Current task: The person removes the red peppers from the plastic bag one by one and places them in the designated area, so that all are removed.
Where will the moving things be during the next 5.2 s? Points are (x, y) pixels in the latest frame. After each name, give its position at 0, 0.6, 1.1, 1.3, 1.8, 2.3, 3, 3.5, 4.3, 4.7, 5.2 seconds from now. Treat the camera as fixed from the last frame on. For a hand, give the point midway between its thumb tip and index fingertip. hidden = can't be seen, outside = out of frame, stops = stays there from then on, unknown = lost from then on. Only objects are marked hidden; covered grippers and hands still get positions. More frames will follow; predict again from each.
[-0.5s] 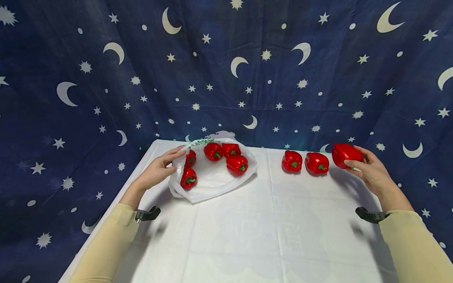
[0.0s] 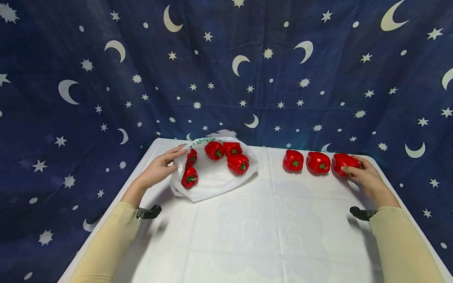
right hand: (351, 160) (352, 161) (352, 160) (353, 160) (367, 157) (356, 147) (313, 148) (284, 158) (243, 171) (225, 171) (211, 171)

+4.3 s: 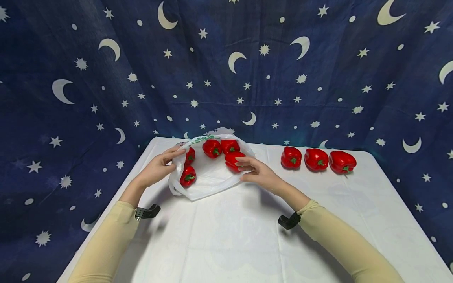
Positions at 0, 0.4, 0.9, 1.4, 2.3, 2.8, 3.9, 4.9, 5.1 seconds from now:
red bell pepper: (188, 176) (188, 176) (188, 176) (188, 176) (187, 175) (187, 176) (188, 176) (196, 174) (200, 174)
right hand: (240, 169) (223, 169) (209, 169) (197, 170) (187, 171) (187, 171) (186, 172) (194, 173) (199, 173)

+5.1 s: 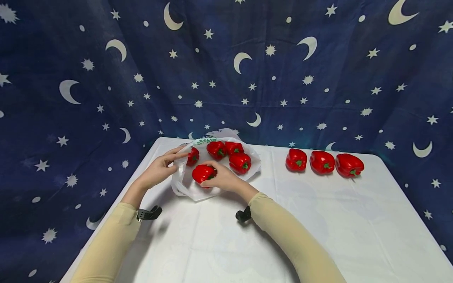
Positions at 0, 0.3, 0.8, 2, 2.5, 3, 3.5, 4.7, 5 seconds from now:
red bell pepper: (204, 175) (214, 176) (250, 176) (356, 170) (383, 177) (388, 178) (382, 173) (377, 170) (377, 170)
right hand: (202, 174) (214, 177) (252, 175) (365, 167) (390, 174) (398, 174) (393, 170) (395, 167) (398, 162)

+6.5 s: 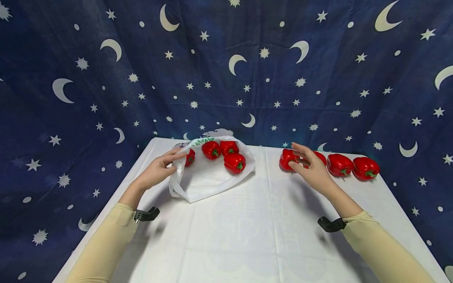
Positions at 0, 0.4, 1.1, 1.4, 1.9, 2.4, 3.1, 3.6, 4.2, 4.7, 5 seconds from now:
red bell pepper: (235, 163) (235, 163) (235, 163) (235, 163) (235, 162) (234, 162) (227, 169) (227, 169) (227, 170) (229, 170) (232, 171)
right hand: (293, 153) (271, 159) (245, 163) (239, 163) (238, 162) (237, 163) (229, 168) (229, 168) (228, 170) (230, 171) (234, 172)

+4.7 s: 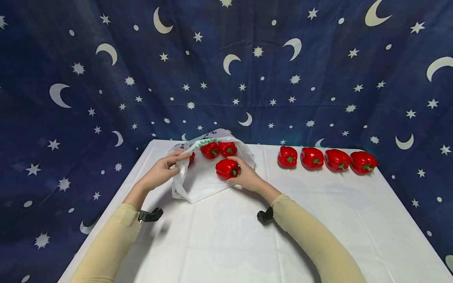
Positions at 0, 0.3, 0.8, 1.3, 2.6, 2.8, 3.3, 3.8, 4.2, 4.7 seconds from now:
red bell pepper: (227, 169) (230, 170) (246, 172) (269, 174) (292, 177) stops
right hand: (228, 169) (232, 171) (248, 174) (272, 175) (295, 179) (296, 179) (295, 180) (296, 181) (303, 177) (297, 173)

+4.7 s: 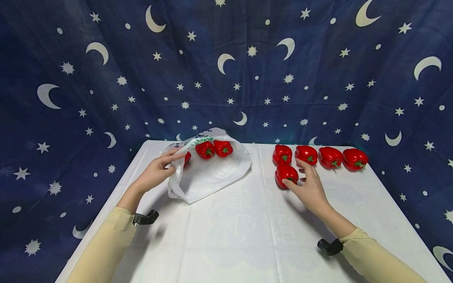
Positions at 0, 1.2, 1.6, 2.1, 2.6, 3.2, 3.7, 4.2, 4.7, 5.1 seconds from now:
red bell pepper: (187, 159) (187, 159) (187, 159) (187, 159) (185, 157) (184, 156) (183, 156) (186, 164) (195, 172) (196, 175)
left hand: (180, 162) (180, 161) (178, 160) (177, 159) (177, 158) (175, 158) (174, 152) (173, 152) (172, 154) (173, 156)
right hand: (293, 171) (221, 170) (206, 165) (191, 159) (185, 156) (182, 155) (184, 157) (187, 162) (196, 169) (197, 174)

